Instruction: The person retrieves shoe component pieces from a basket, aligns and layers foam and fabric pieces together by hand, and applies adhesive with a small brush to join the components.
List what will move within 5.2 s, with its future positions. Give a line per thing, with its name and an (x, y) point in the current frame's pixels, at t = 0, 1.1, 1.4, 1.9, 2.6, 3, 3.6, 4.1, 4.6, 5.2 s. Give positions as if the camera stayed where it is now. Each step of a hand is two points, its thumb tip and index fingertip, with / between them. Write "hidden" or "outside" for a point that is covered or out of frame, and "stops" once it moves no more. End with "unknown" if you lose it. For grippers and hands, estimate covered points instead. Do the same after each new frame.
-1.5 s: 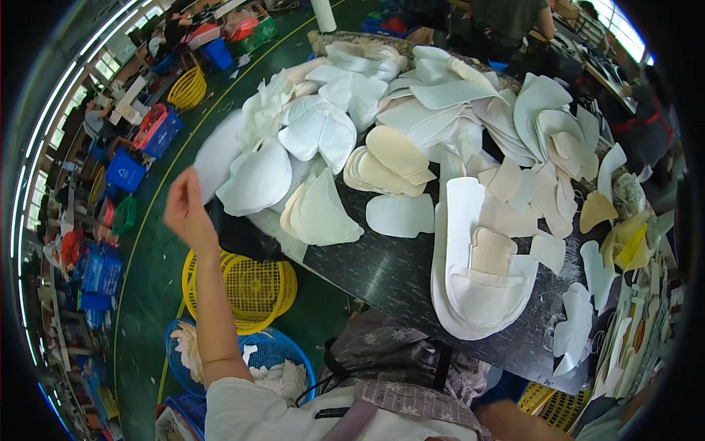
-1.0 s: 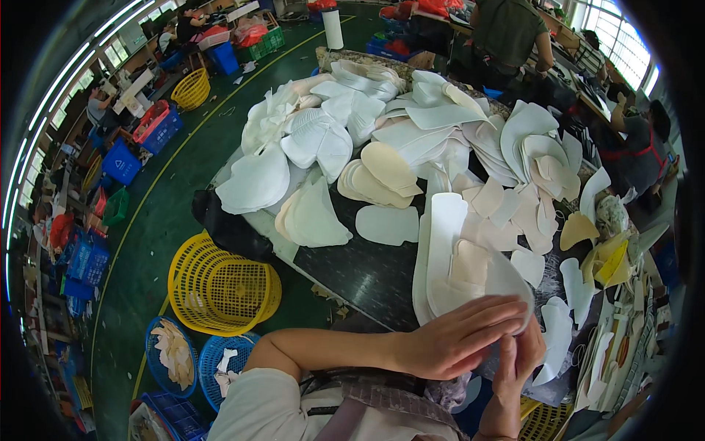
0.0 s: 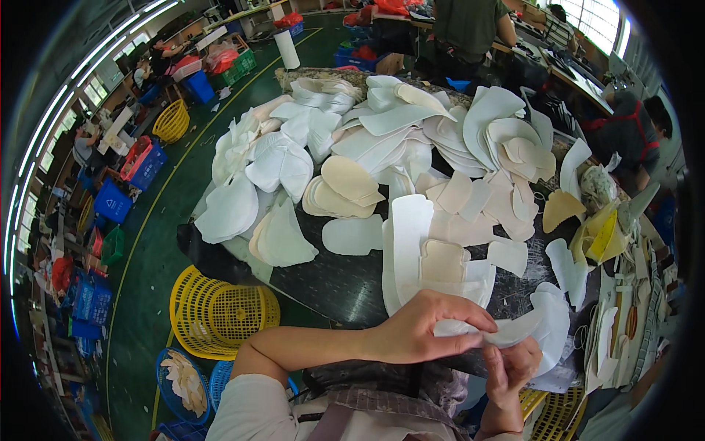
white fabric toe piece: (501, 330) (438, 361) (451, 309) (473, 316) (441, 287) (433, 286) (447, 295) (449, 284) (447, 292) (445, 285)
left hand: (474, 352)/(488, 331) (380, 356)/(385, 324) (398, 308)/(395, 295) (406, 339)/(421, 330) (401, 276)/(398, 267) (405, 279)/(402, 272) (403, 323)/(425, 304) (409, 296)/(415, 288) (409, 335)/(434, 309) (419, 316)/(428, 277)
right hand: (481, 353)/(489, 347) (446, 396)/(428, 332) (494, 308)/(504, 282) (475, 316)/(483, 262) (467, 286)/(477, 256) (453, 305)/(453, 275) (467, 286)/(455, 272) (462, 333)/(461, 307) (467, 330)/(464, 308) (470, 315)/(469, 304)

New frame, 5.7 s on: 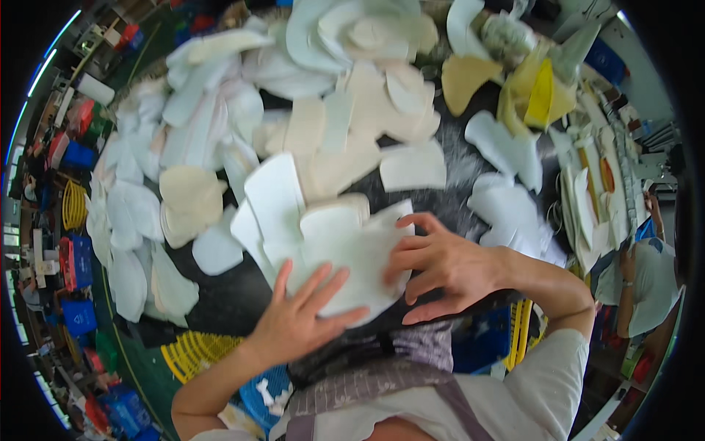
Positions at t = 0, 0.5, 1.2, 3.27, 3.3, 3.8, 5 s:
white shoe upper with beige tongue: (206, 72) (196, 70) (285, 263) (274, 264) stops
thin translucent white lining strip: hidden hidden hidden (157, 275) (151, 271) (137, 258) (350, 274)
left hand: (334, 330)/(361, 308) (300, 313)/(305, 286) (204, 310)/(187, 297) (127, 300)/(123, 291) (119, 299)/(117, 292) (103, 324)/(99, 316) (320, 292)/(306, 251)
right hand: (412, 298)/(406, 285) (247, 53)/(236, 38) (349, 304)/(320, 255) (160, 292)/(156, 288) (159, 288)/(157, 283) (164, 222)/(170, 220) (386, 258)/(372, 223)

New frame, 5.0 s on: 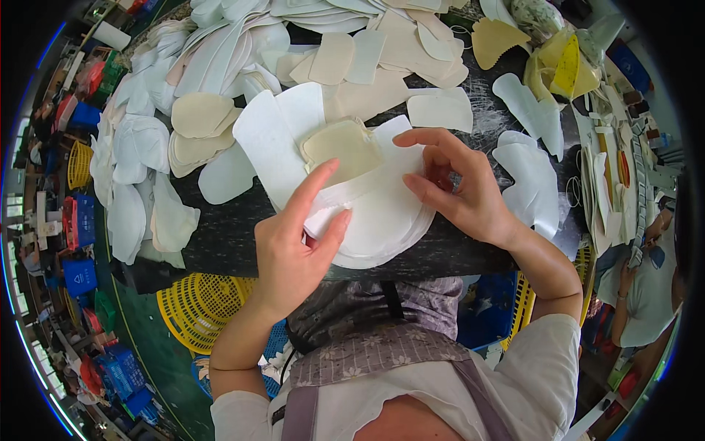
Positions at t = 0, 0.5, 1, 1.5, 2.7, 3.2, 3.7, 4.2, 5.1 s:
white fabric toe piece: (126, 223) (126, 223) (126, 223) (132, 212) (331, 196) (425, 280) (373, 214) (364, 210) (372, 212)
thin translucent white lining strip: (369, 207) (371, 213) (394, 206) (394, 206) (394, 206) (394, 206) hidden hidden hidden
glossy white backing sheet: hidden hidden hidden hidden (469, 263) (532, 189) stops
left hand: (337, 218)/(329, 168) (310, 206)/(311, 157) (115, 225)/(101, 213) (131, 253)/(125, 237) (221, 173)/(257, 139) (311, 363)/(281, 266) (321, 208)/(308, 201) (312, 194)/(302, 190) (319, 211)/(316, 194)
right hand: (411, 184)/(400, 145) (389, 267)/(351, 210) (380, 275)/(372, 216) (382, 256)/(371, 218) (507, 266)/(515, 274) (457, 319)/(413, 239) (427, 175)/(432, 122) (405, 184)/(406, 133) (390, 183)/(374, 151)

